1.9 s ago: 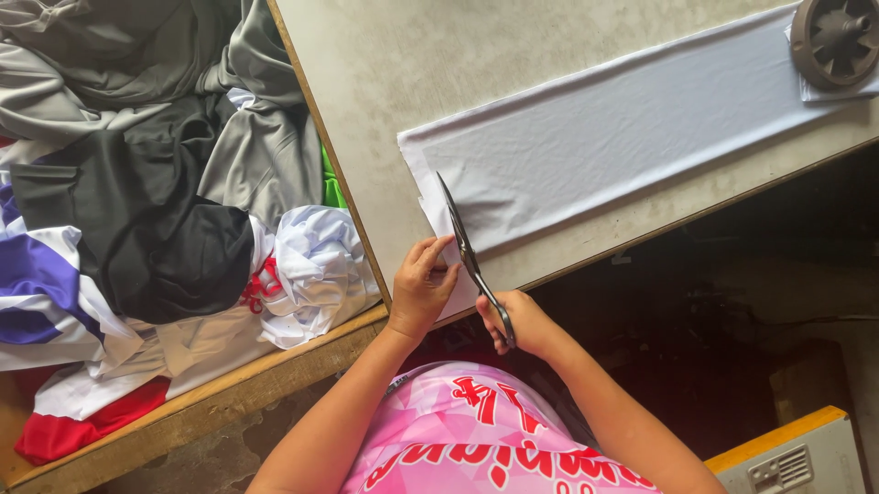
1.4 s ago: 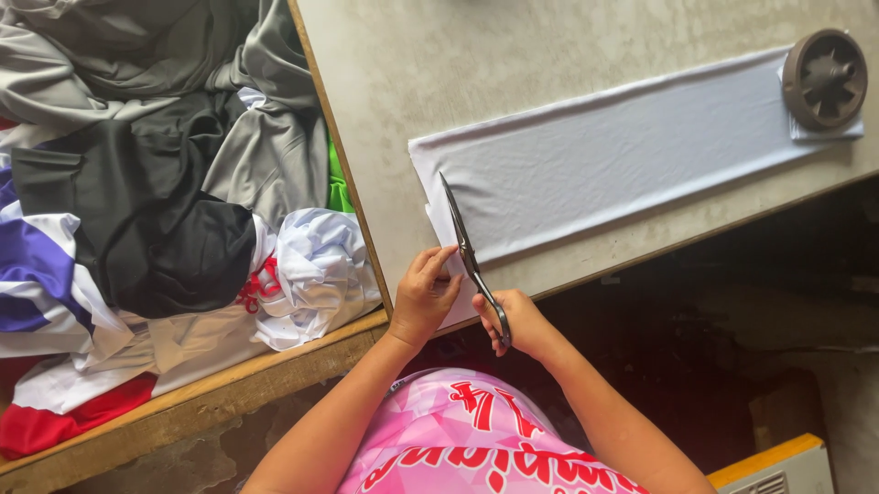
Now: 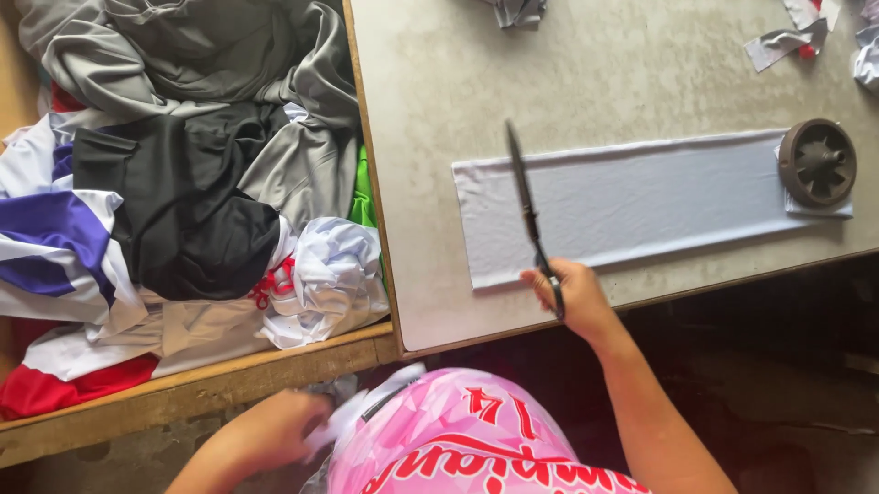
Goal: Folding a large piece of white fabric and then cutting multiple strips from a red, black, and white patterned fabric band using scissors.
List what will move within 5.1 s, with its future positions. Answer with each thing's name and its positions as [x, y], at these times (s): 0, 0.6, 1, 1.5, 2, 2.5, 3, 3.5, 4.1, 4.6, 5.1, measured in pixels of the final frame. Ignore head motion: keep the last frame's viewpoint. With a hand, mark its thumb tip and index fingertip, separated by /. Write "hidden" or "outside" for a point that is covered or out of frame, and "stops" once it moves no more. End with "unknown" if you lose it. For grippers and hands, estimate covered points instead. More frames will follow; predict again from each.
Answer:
large black-handled scissors: [532, 222] [684, 214] [737, 77] [681, 33] [763, 143] [577, 297] [538, 207] [513, 276] [509, 276] stops
black, red and white fabric band: [810, 33] [810, 33] [810, 33] [774, 18] [604, 143] [487, 138] [487, 117] [461, 135] [473, 138] [468, 129] [464, 134]
left hand: [321, 433]/[321, 432] [466, 335]/[489, 298] [463, 304]/[485, 270] [560, 229]/[556, 218] [564, 104]/[562, 104] [491, 156]/[494, 125] [496, 116]/[495, 74] [457, 154]/[463, 107] [475, 190]/[474, 126] [462, 146]/[462, 93] [455, 128]/[448, 107]
right hand: [524, 273]/[540, 290] [694, 239]/[703, 230] [722, 117]/[744, 110] [656, 92]/[664, 81] [663, 190]/[675, 186] [536, 333]/[543, 330] [499, 256]/[515, 251] [500, 330]/[516, 327] [498, 323]/[517, 322] stops

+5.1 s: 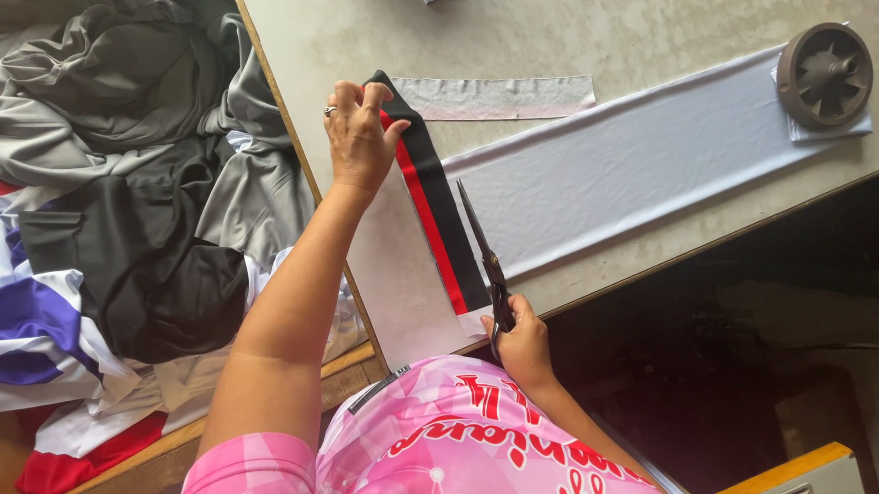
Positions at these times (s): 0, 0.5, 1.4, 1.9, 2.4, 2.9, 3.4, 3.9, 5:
large black-handled scissors: [492, 265] [487, 262] [490, 259] [544, 327] [509, 341] [501, 330] [495, 303] [488, 282] [477, 253]
left hand: [402, 126]/[386, 108] [411, 146]/[408, 129] [404, 143]/[409, 127] [470, 267]/[448, 201] [476, 292]/[448, 216] [476, 293]/[448, 216] [477, 297]/[447, 216] [476, 296]/[448, 215] [466, 252]/[435, 173]
right hand: [484, 321]/[500, 315] [482, 312]/[496, 313] [484, 308]/[498, 312] [541, 386]/[553, 389] [531, 396]/[537, 409] [509, 384]/[517, 402] [501, 353]/[516, 376] [494, 329]/[510, 356] [477, 294]/[498, 324]

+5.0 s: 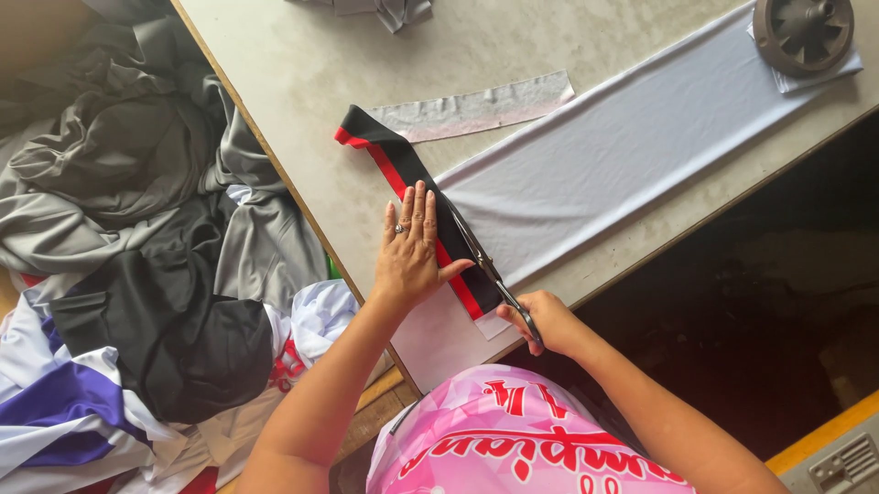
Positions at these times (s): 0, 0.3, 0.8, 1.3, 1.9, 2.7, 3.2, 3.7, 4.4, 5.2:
large black-handled scissors: [486, 265] [476, 244] [485, 228] [472, 188] [539, 250] [526, 246] [527, 253] [596, 336] [552, 315] [543, 289]
black, red and white fabric band: [396, 158] [396, 158] [386, 159] [430, 167] [439, 146] [438, 142] [429, 137] stops
left hand: [475, 266]/[431, 195] [476, 265]/[430, 193] [468, 268]/[420, 207] [422, 164]/[399, 142] [439, 151]/[443, 124] [433, 144]/[431, 142] [519, 256]/[478, 199] [528, 280]/[489, 215] stops
right hand: [493, 305]/[519, 331] [482, 280]/[508, 309] [492, 270]/[518, 294] [453, 262]/[461, 246] [535, 305]/[543, 305] [524, 296]/[535, 299] [523, 303]/[538, 303] [629, 391]/[628, 394] [584, 371]/[585, 378] [555, 338]/[577, 360]

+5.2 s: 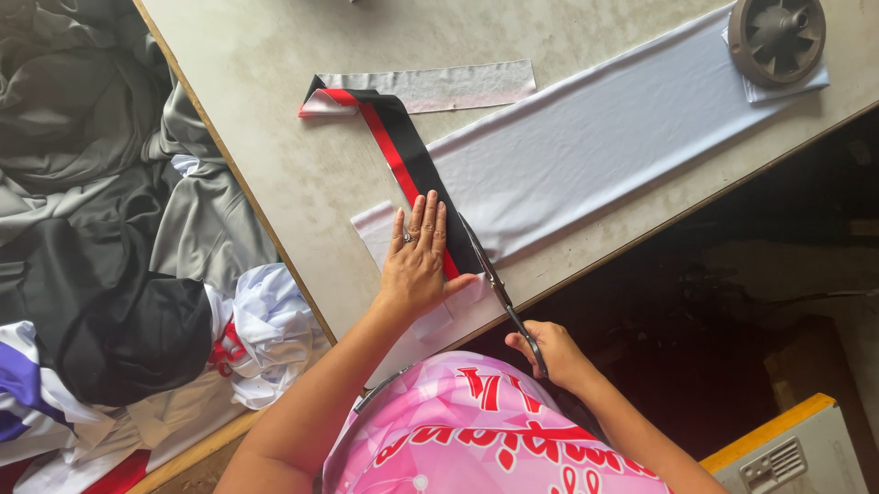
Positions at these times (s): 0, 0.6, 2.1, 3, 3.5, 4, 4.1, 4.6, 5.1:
large black-handled scissors: [497, 285] [481, 259] [466, 216] [470, 217] [499, 207] [515, 224] [537, 237] [521, 234] [517, 229]
black, red and white fabric band: [387, 121] [387, 121] [387, 121] [387, 121] [382, 147] [443, 135] [451, 140] [424, 103] [427, 105]
short white fabric strip: hidden hidden hidden hidden [454, 239] [437, 248] stops
left hand: [481, 283]/[443, 206] [467, 253]/[425, 169] [468, 253]/[425, 167] [468, 263]/[423, 179] [378, 152]/[370, 154] [443, 140]/[448, 111] [447, 151]/[460, 127] [423, 121]/[434, 97] [416, 115]/[423, 113]
right hand: [505, 335]/[525, 358] [492, 310]/[514, 335] [472, 252]/[494, 283] [478, 255]/[502, 281] [507, 254]/[507, 247] [500, 283]/[507, 273] [525, 293]/[529, 288] [518, 286]/[524, 285] [512, 282]/[518, 282]

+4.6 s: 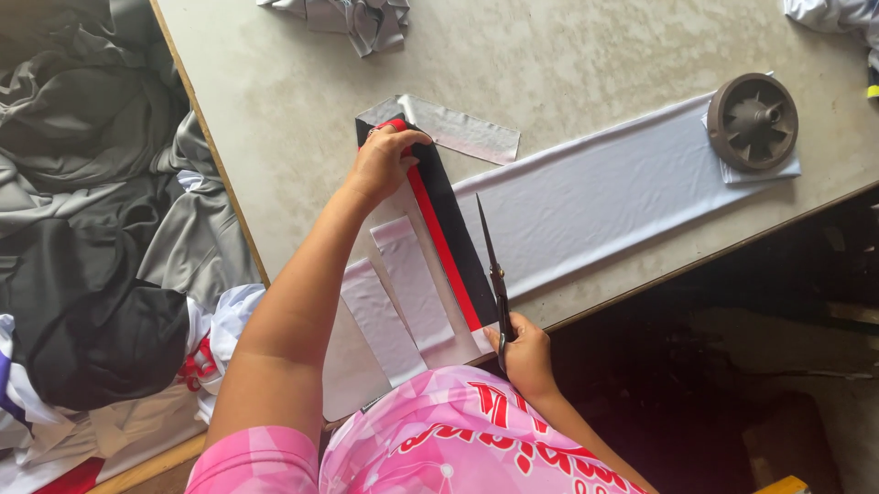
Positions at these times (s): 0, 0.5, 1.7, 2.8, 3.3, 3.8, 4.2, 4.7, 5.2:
large black-handled scissors: [497, 279] [493, 274] [516, 354] [509, 338] [504, 318] [497, 297] [488, 276] [484, 262] [480, 251]
left hand: [415, 163]/[428, 143] [409, 157]/[415, 156] [484, 311]/[458, 238] [483, 313]/[457, 238] [484, 315]/[458, 239] [485, 311]/[458, 234] [475, 271]/[443, 196] stops
right hand: [489, 329]/[495, 329] [482, 325]/[489, 326] [528, 405]/[546, 421] [528, 395]/[528, 406] [510, 366]/[527, 393] [502, 344]/[525, 372] [495, 324]/[513, 352] [487, 304]/[507, 335] [481, 288]/[504, 320]

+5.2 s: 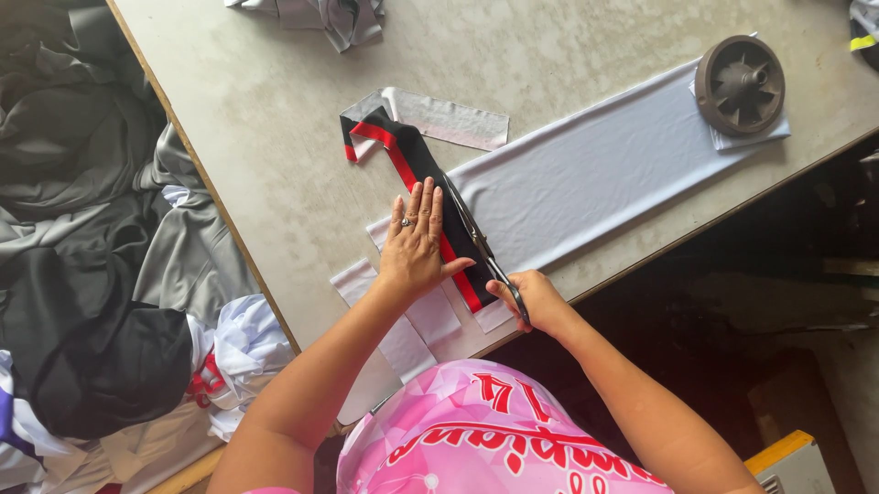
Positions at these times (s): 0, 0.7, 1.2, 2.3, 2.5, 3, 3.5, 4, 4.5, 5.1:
large black-handled scissors: [481, 244] [482, 173] [536, 250] [527, 247] [526, 245] [528, 246] [544, 264] [561, 331] [546, 318] [544, 316]
black, red and white fabric band: [405, 144] [441, 168] [459, 139] [439, 113] [440, 111] [446, 122] stops
left hand: [476, 265]/[439, 191] [428, 160]/[421, 158] [450, 148]/[462, 129] [433, 137]/[437, 121] [431, 133]/[436, 120] [442, 138]/[443, 123] [525, 273]/[487, 210] stops
right hand: [485, 280]/[511, 310] [456, 237]/[465, 221] [542, 309]/[542, 300] [526, 299]/[537, 300] [526, 300]/[537, 300] [526, 298]/[537, 300] [540, 322]/[558, 315] [588, 381]/[594, 393] [557, 363]/[570, 374] [558, 362]/[570, 374]

